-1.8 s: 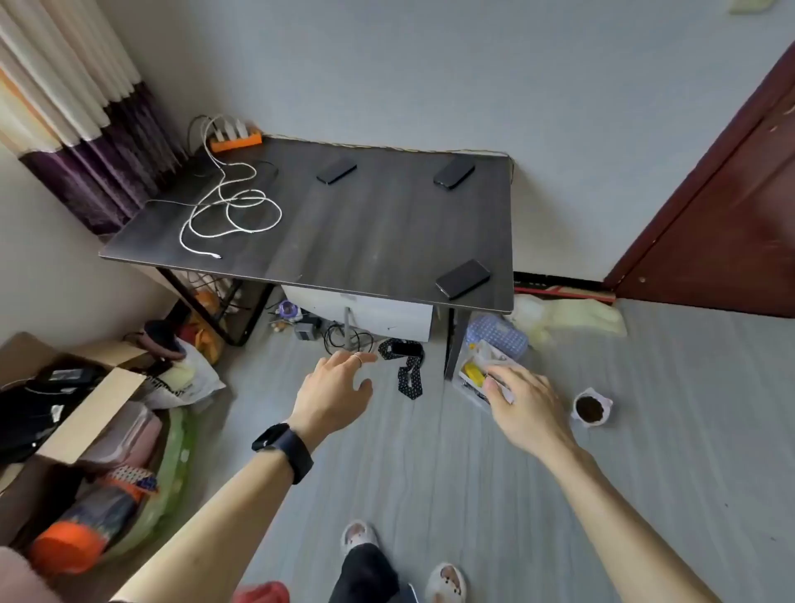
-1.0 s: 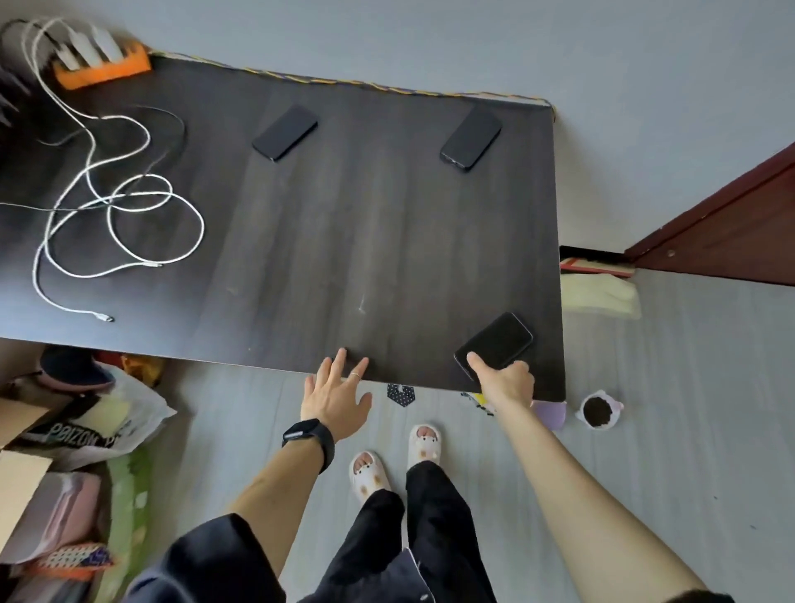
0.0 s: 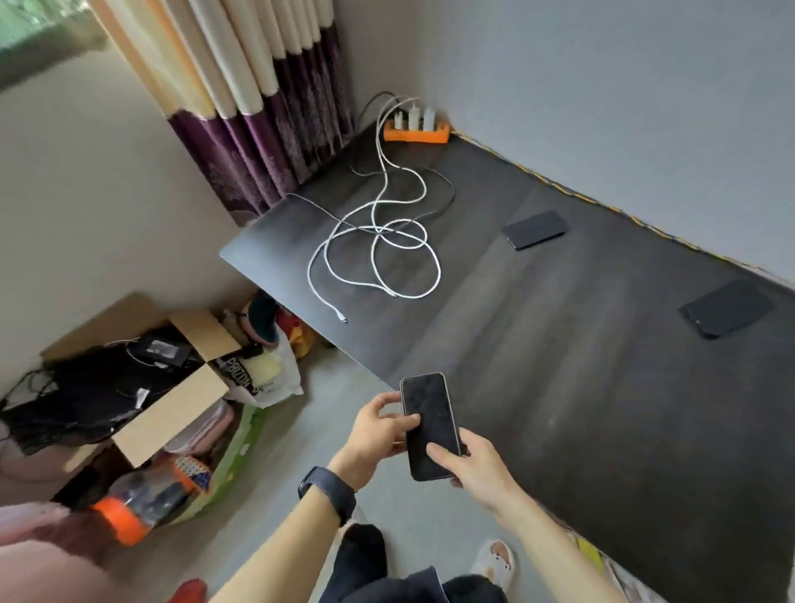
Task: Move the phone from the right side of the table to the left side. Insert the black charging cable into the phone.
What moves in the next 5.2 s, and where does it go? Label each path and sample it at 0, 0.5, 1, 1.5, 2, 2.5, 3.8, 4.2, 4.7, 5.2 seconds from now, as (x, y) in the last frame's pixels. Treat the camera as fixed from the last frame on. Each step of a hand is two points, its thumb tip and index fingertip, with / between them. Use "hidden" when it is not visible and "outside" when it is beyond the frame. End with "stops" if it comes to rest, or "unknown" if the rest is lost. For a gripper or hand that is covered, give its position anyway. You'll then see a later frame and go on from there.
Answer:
black phone with silver rim: (430, 424) (225, 339) (229, 262) (245, 234) (238, 231) stops
black charging cable: (412, 219) (412, 219) (412, 219) (412, 219) (382, 229) (345, 225) (276, 142) (278, 148) (272, 143) (293, 153)
left hand: (418, 424)/(409, 406) (215, 334)/(213, 320) (226, 259)/(224, 252) (242, 233)/(250, 227) (262, 201)/(279, 189) (256, 191)/(260, 192) (187, 114)/(185, 121) (203, 102)/(206, 109) (189, 108)/(184, 116) (200, 127)/(200, 133)
right hand: (430, 451)/(429, 445) (285, 348)/(279, 343) (304, 281)/(314, 273) (300, 277)/(322, 257) (299, 272)/(320, 256) (295, 238)/(327, 244) (248, 85)/(242, 92) (222, 94)/(222, 104) (245, 88)/(249, 103) (270, 84)/(266, 88)

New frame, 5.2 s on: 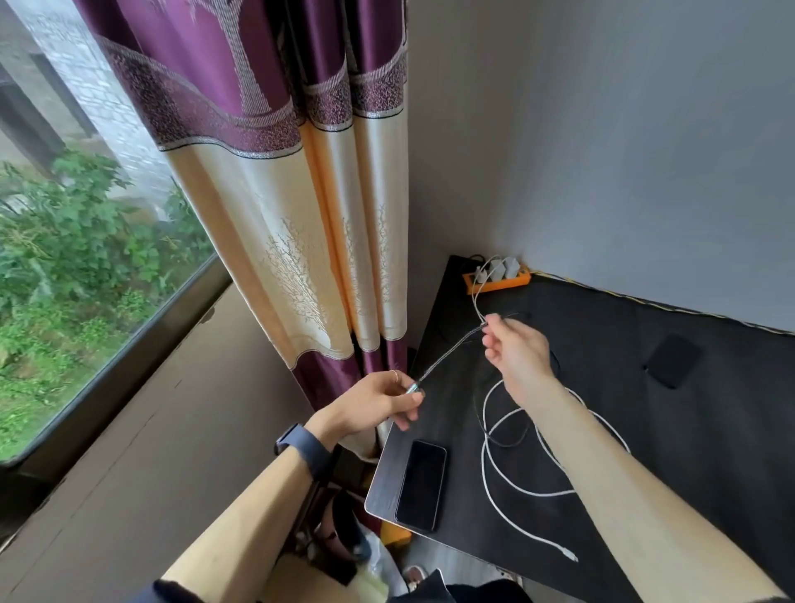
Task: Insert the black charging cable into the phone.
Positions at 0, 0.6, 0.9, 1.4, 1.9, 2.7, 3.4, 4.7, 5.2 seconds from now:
black phone with silver rim: (422, 485) (422, 485) (422, 485) (422, 485) (422, 485) (422, 485) (422, 485) (425, 481) (426, 506)
black charging cable: (447, 356) (456, 406) (510, 432) (565, 528) (551, 555) (527, 535) (505, 561) (454, 482) (446, 476)
left hand: (423, 394)/(417, 399) (464, 410)/(472, 407) (525, 443)/(526, 446) (513, 529)/(500, 521) (570, 590)/(564, 587) (535, 588)/(520, 569) (530, 539)/(516, 531) (439, 513)/(408, 456) (450, 510)/(434, 505)
right hand: (487, 320)/(482, 324) (481, 470)/(461, 477) (513, 495)/(507, 507) (614, 566)/(608, 582) (596, 576)/(595, 536) (543, 548)/(547, 575) (513, 561)/(527, 567) (477, 572)/(463, 582) (457, 546)/(459, 567)

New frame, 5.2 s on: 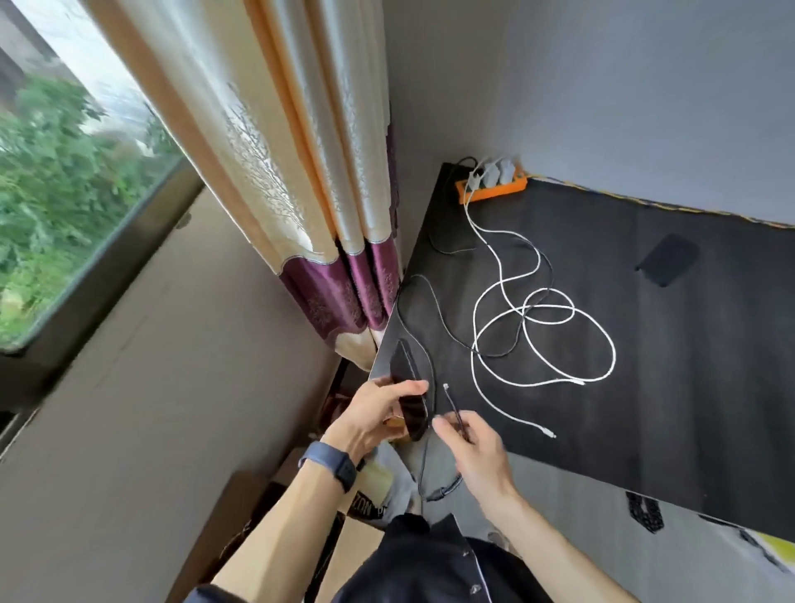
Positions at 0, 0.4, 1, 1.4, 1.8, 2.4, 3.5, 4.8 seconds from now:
black phone with silver rim: (409, 385) (424, 394) (446, 406) (444, 393) (449, 387) (447, 378) (430, 403) (409, 358)
black charging cable: (430, 363) (432, 366) (430, 356) (422, 347) (452, 335) (459, 341) (450, 348) (450, 348)
left hand: (431, 389)/(419, 387) (456, 397)/(439, 400) (434, 427)/(436, 405) (436, 416)/(438, 406) (444, 410)/(438, 382) (441, 414)/(415, 359) (406, 420)/(418, 380) (404, 375)/(389, 346)
right hand: (438, 418)/(440, 434) (449, 423)/(458, 445) (509, 414)/(485, 441) (488, 439)/(479, 457) (488, 429)/(477, 447) (484, 437)/(479, 458) (442, 419)/(446, 418) (429, 405)/(424, 371)

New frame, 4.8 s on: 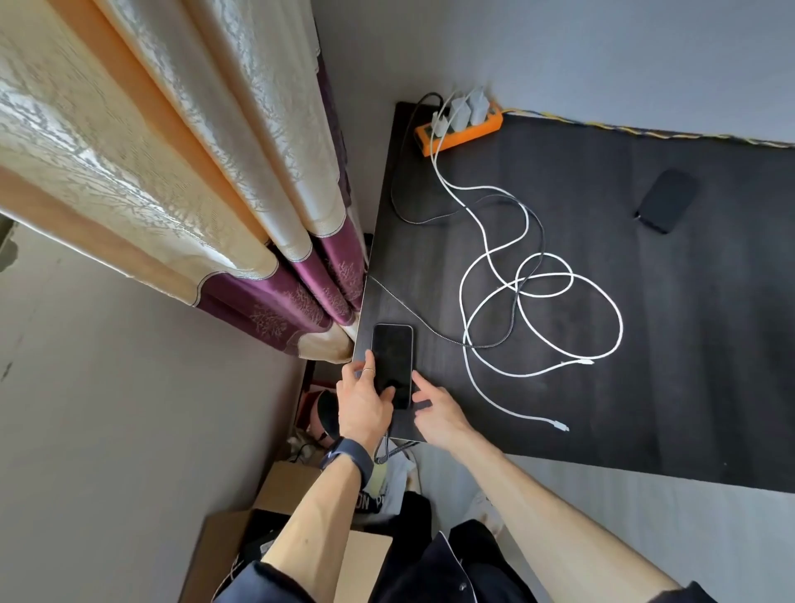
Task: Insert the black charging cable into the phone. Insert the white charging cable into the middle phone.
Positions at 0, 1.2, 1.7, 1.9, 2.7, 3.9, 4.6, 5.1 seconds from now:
slim black phone: (667, 200) (667, 200) (667, 200) (667, 200) (703, 220) (747, 475) (417, 404) (485, 369)
white charging cable: (512, 286) (512, 286) (512, 286) (512, 286) (512, 286) (512, 286) (513, 288) (553, 305)
left hand: (390, 387)/(367, 352) (635, 463)/(619, 424) (702, 398)/(681, 364) (691, 332)/(671, 301) (716, 255)/(690, 230) (732, 494)/(720, 438) (407, 432)/(397, 397) (476, 391)/(471, 357)
right hand: (425, 418)/(412, 375) (768, 495)/(751, 473) outside outside/(794, 364) (760, 370)/(771, 337) (782, 460)/(763, 423) (540, 416)/(543, 410) (749, 358)/(743, 339)

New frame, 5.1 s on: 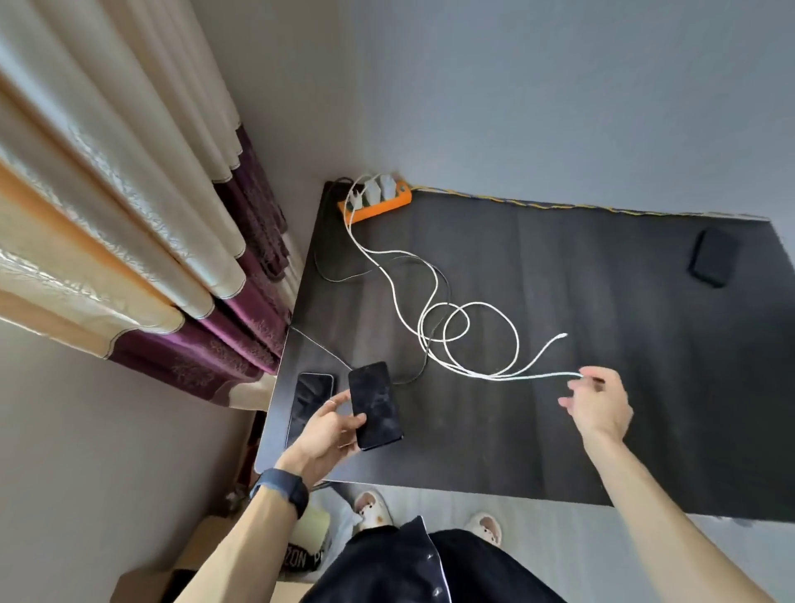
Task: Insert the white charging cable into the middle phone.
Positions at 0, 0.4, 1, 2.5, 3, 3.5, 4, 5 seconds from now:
slim black phone: (375, 405) (425, 360) (424, 382) (439, 370) (433, 373) (435, 403) (409, 420) (371, 409)
white charging cable: (447, 348) (465, 344) (464, 356) (474, 349) (469, 351) (460, 355) (460, 355) (445, 360)
left hand: (363, 426)/(363, 395) (420, 378)/(416, 351) (426, 399)/(408, 386) (444, 397)/(409, 352) (437, 401)/(402, 356) (423, 429)/(410, 377) (435, 423)/(383, 399) (389, 431)/(351, 406)
right hand: (583, 386)/(579, 371) (503, 415)/(498, 419) (505, 424)/(501, 435) (494, 421)/(492, 448) (485, 428)/(485, 449) (463, 445)/(465, 446) (443, 453)/(434, 442) (447, 459)/(456, 458)

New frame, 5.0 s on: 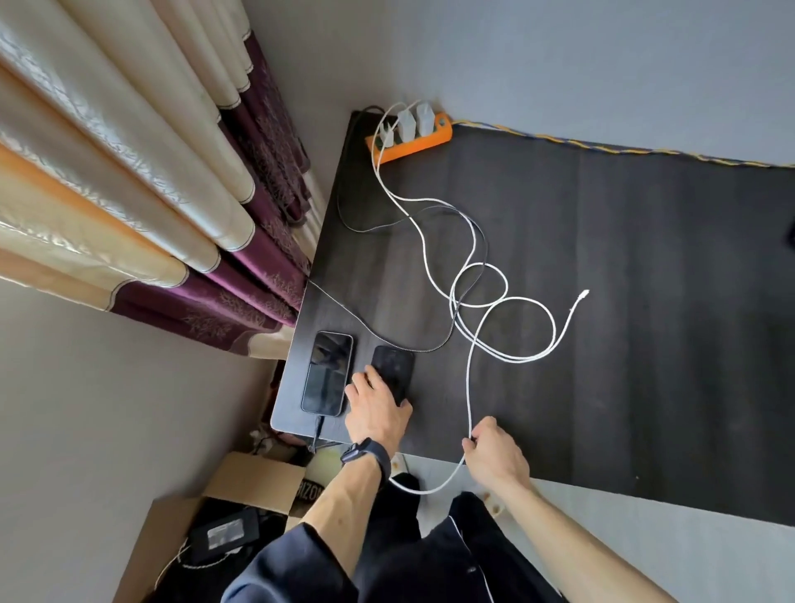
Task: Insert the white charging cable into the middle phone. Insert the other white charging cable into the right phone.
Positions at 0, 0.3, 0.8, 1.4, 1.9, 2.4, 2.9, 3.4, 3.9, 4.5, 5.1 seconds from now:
white charging cable: (475, 329) (472, 331) (466, 310) stops
left hand: (407, 401)/(369, 371) (406, 396)/(366, 365) (447, 399)/(444, 365) (434, 390)/(450, 352) (689, 468)/(709, 439) outside outside outside outside outside outside
right hand: (468, 435)/(478, 435) (464, 435)/(472, 435) (491, 406)/(500, 386) (558, 374)/(567, 362) outside outside outside outside outside outside outside

